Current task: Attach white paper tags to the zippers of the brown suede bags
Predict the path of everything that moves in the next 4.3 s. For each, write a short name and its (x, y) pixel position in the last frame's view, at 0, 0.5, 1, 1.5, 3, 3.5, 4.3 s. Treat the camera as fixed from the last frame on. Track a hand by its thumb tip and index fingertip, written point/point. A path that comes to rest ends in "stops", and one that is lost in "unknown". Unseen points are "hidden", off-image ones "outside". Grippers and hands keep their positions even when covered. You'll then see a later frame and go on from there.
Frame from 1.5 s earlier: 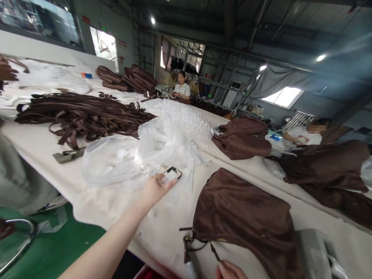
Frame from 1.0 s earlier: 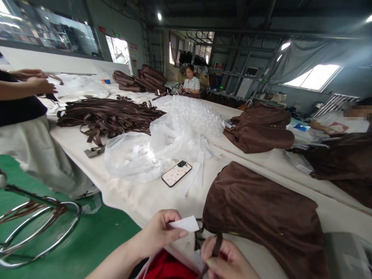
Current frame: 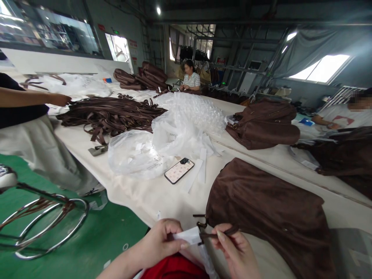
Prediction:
white paper strip: (187, 236) (199, 242) (196, 242) (204, 246) (222, 232) (220, 225) (175, 243)
left hand: (189, 245)/(178, 249) (199, 237)/(187, 252) (196, 237)/(189, 252) (199, 244)/(193, 259) (222, 227)/(217, 235) (221, 225)/(216, 233) (214, 236)/(221, 224)
right hand: (220, 233)/(216, 231) (228, 229)/(214, 229) (223, 227)/(208, 234) (219, 243)/(221, 256) (232, 237)/(226, 237) (227, 230)/(221, 233) (224, 219)/(223, 231)

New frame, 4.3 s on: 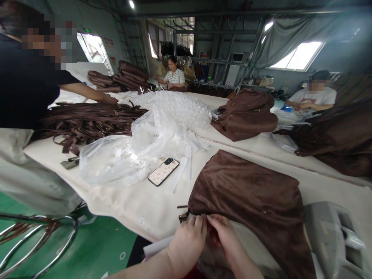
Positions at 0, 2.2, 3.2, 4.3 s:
white paper strip: (158, 247) (166, 261) (167, 262) (193, 231)
left hand: (198, 232)/(205, 219) (198, 220)/(197, 227) (205, 223)/(196, 238) (185, 239)/(192, 234)

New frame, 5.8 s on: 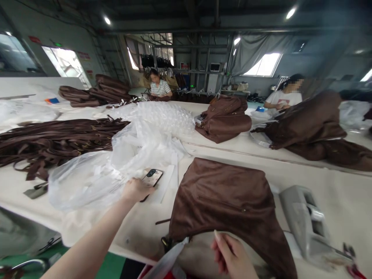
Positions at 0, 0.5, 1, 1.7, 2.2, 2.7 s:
brown suede bag: (227, 198) (227, 198) (227, 198) (227, 198) (227, 198) (208, 191)
phone in patterned case: hidden hidden (168, 201) (222, 223) (282, 247) (306, 242)
right hand: (216, 231)/(212, 250) (224, 235)/(218, 252) (231, 238)/(225, 253) (234, 232)/(230, 249) (290, 258)/(271, 248) (316, 255)/(306, 260)

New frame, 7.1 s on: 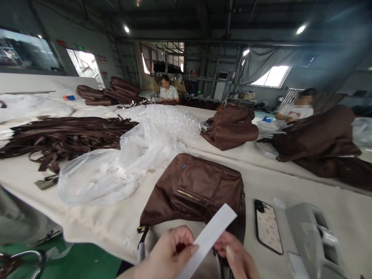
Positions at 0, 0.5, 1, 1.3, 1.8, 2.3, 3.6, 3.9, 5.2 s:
white paper strip: (206, 240) (166, 245) (122, 255) outside outside (153, 265) (163, 235) (174, 224) (189, 229)
left hand: (198, 249)/(190, 254) (179, 219)/(171, 227) (142, 231)/(130, 242) (157, 259)/(138, 265) (159, 262)/(143, 264) (179, 243)/(168, 242) (199, 215)/(192, 229) (208, 211)/(200, 224) (213, 204)/(205, 216)

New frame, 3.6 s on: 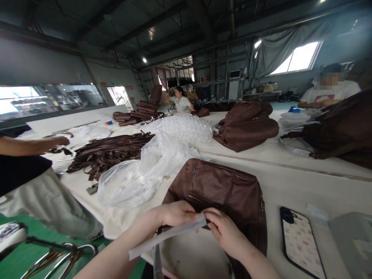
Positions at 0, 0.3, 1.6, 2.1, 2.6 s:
white paper strip: (169, 235) (180, 226) (198, 233) (195, 238) (196, 242)
left hand: (202, 218)/(199, 233) (213, 214)/(208, 229) (222, 208)/(217, 221) (221, 211)/(212, 220) (221, 216)/(213, 224)
right hand: (213, 224)/(199, 218) (224, 221)/(209, 208) unknown

